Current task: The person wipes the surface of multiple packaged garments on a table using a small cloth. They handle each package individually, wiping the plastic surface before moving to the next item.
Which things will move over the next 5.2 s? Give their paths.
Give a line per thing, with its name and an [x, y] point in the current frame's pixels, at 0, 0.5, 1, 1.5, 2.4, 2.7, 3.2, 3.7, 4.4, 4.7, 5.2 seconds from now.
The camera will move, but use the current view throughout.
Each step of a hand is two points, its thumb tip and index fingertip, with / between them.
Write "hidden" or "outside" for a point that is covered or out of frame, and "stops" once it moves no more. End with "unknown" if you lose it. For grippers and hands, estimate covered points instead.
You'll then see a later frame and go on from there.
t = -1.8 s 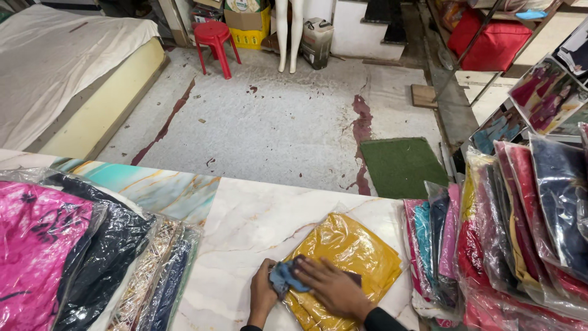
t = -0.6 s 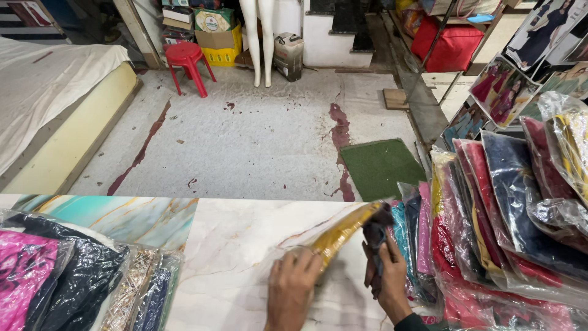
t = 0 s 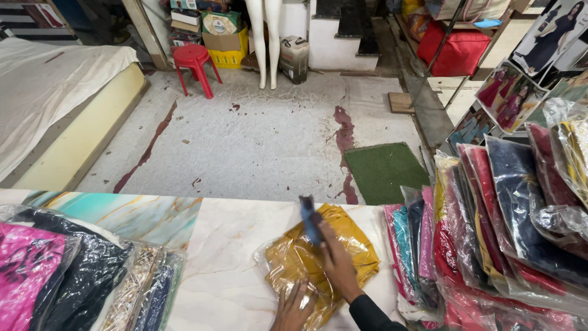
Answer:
small blue and brown cloth: [311, 222] [325, 217] [300, 227] [380, 221] [410, 263] [434, 267] [384, 261] [351, 251] [338, 263] [342, 259] [350, 255]
mustard yellow packaged garment: [318, 262] [320, 263] [328, 259] [347, 254] outside outside outside hidden hidden hidden hidden
pink floral packaged garment: [29, 276] [29, 276] [29, 276] [29, 276] [29, 276] [29, 276] [29, 276] [29, 276] outside [131, 278] [253, 268]
left hand: [312, 313]/[315, 289] [314, 304]/[316, 287] [312, 303]/[319, 289] [291, 255]/[290, 236] outside [364, 287]/[350, 277] [372, 306]/[351, 276] [167, 307]/[163, 285] [65, 304]/[47, 278] [194, 287]/[198, 260] [271, 295]/[266, 273]
right hand: [323, 249]/[319, 231] [325, 263]/[317, 243] [328, 273]/[308, 260] [396, 269]/[389, 240] [581, 252]/[562, 225] outside [529, 262]/[531, 227] [358, 309]/[350, 280] [342, 317]/[337, 293] [344, 304]/[342, 280] [359, 255]/[358, 243]

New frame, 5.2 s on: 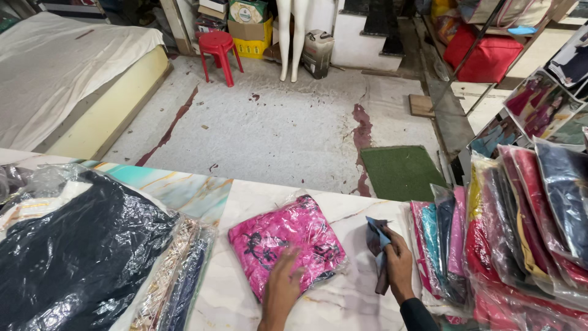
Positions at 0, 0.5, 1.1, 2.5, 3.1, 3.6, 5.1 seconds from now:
small blue and brown cloth: [378, 246] [257, 249] [309, 208] [346, 229] [317, 220] [327, 208] [427, 240]
pink floral packaged garment: [287, 246] [298, 259] [287, 266] [303, 265] [321, 261] [324, 256] [364, 230]
left hand: [300, 275]/[295, 254] [281, 289]/[279, 286] [282, 289]/[278, 284] [243, 263]/[208, 247] [323, 289]/[302, 267] [317, 292]/[306, 272] [344, 227]/[339, 201]
right hand: [387, 246]/[386, 235] [276, 283]/[264, 262] [317, 242]/[311, 219] [347, 263]/[349, 239] [317, 251]/[316, 230] [319, 244]/[311, 225] [440, 254]/[447, 236]

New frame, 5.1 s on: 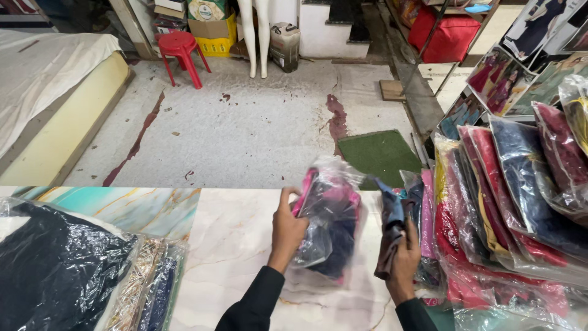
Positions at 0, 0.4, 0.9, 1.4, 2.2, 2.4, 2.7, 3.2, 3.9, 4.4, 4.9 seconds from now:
small blue and brown cloth: [390, 221] [419, 200] [357, 218] [323, 217] [282, 216] [281, 215] [282, 218] [293, 217] [243, 211] [256, 205] [274, 187]
pink floral packaged garment: [326, 221] [333, 222] [327, 228] [339, 236] stops
black and white packaged garment: [57, 271] [57, 271] [57, 271] [57, 271] [57, 271] outside [108, 291] [219, 275] [232, 263] [232, 260] [235, 259]
left hand: [306, 220]/[298, 194] [348, 265]/[367, 251] [307, 276]/[302, 243] [252, 259]/[253, 239] [110, 267]/[70, 256] [91, 261]/[80, 260] [197, 266]/[192, 255] [206, 283]/[179, 274] [210, 279]/[184, 277] [208, 270]/[208, 266] [210, 268]/[208, 270]
right hand: [403, 233]/[408, 215] [409, 237]/[415, 216] [369, 267]/[359, 240] [344, 256]/[332, 229] [307, 251]/[296, 228] [308, 251]/[296, 229] [308, 252]/[297, 231] [315, 236]/[310, 218] [250, 242]/[244, 219] [280, 233]/[273, 208] [280, 239]/[266, 213]

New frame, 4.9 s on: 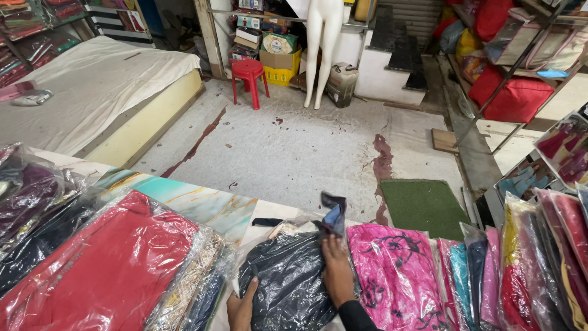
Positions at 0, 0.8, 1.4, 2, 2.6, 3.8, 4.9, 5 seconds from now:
small blue and brown cloth: [333, 215] [351, 238] [370, 243] [313, 219] [307, 231] [272, 276] [295, 235] [337, 218]
black and white packaged garment: [287, 278] [261, 289] [309, 269] [294, 275] [291, 271] [304, 263] [299, 271] [294, 270]
left hand: [256, 282]/[252, 283] [249, 274]/[239, 265] [266, 273]/[238, 262] [258, 304]/[226, 293] [267, 292]/[229, 291] [269, 302]/[251, 290] [279, 301]/[251, 293] [277, 300]/[249, 295]
right hand: [330, 269]/[321, 239] [363, 267]/[360, 246] [379, 259]/[372, 242] [329, 255]/[312, 230] [321, 257]/[318, 241] [301, 302]/[285, 278] [326, 265]/[319, 240] [337, 254]/[341, 228]

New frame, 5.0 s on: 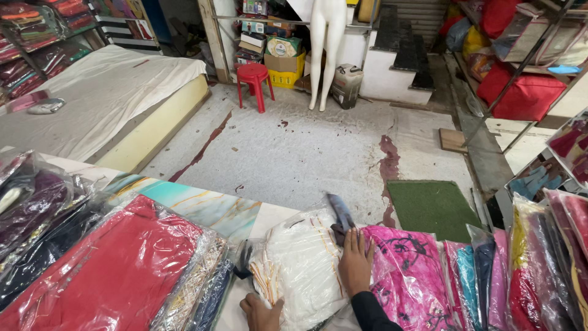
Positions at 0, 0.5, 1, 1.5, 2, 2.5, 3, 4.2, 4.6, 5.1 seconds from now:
small blue and brown cloth: [341, 219] [330, 234] [434, 250] [501, 256] [401, 249] [320, 252] [322, 259] [330, 232] [324, 219] [337, 228]
black and white packaged garment: [299, 271] [305, 271] [340, 223] [406, 281] [410, 282] stops
red packaged garment: [112, 269] [112, 269] [112, 269] [112, 269] [112, 269] [97, 284] [220, 279] [292, 287] [291, 283] [287, 239]
left hand: [282, 301]/[254, 296] [287, 285]/[260, 291] [335, 241]/[330, 224] outside outside [205, 261]/[183, 233] [284, 296]/[291, 269] [268, 303]/[269, 294] [269, 302]/[271, 292] [283, 279]/[277, 257]
right hand: [342, 255]/[346, 229] [331, 275]/[328, 250] [442, 272]/[437, 260] [476, 294]/[481, 270] [423, 292]/[417, 269] [346, 273]/[344, 252] [340, 265]/[334, 256] [317, 256]/[324, 236] [327, 251]/[331, 231] [356, 261]/[350, 250]

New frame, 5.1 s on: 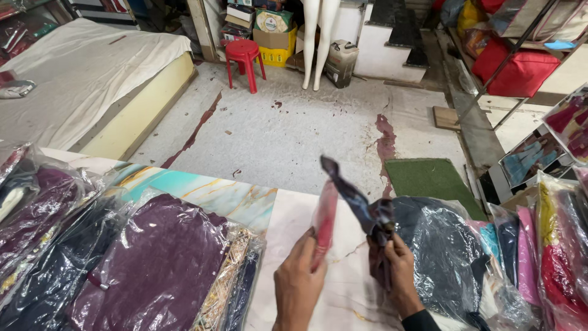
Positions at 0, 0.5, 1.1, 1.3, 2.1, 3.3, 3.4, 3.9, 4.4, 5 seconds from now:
small blue and brown cloth: [366, 210] [384, 236] [348, 213] [309, 245] [321, 263] [372, 245] outside [356, 248] [358, 247] [352, 253]
red packaged garment: [324, 222] [330, 255] [327, 268] [329, 267] [328, 273] [374, 209] [398, 207] [456, 267] [454, 266] [451, 263]
left hand: [321, 262]/[314, 241] [326, 250]/[318, 231] [296, 290]/[285, 288] [300, 311]/[299, 305] [292, 306]/[292, 303] [380, 253]/[380, 245] [411, 254]/[416, 242] [412, 305]/[416, 286] [423, 302]/[417, 280] [245, 267]/[215, 240]
right hand: [388, 241]/[379, 231] [396, 266]/[394, 252] [360, 252]/[353, 228] [326, 300]/[311, 277] [318, 290]/[318, 264] [359, 280]/[362, 260] [354, 284]/[354, 263] [355, 286]/[355, 263] [356, 287]/[356, 264] [348, 291]/[349, 264]

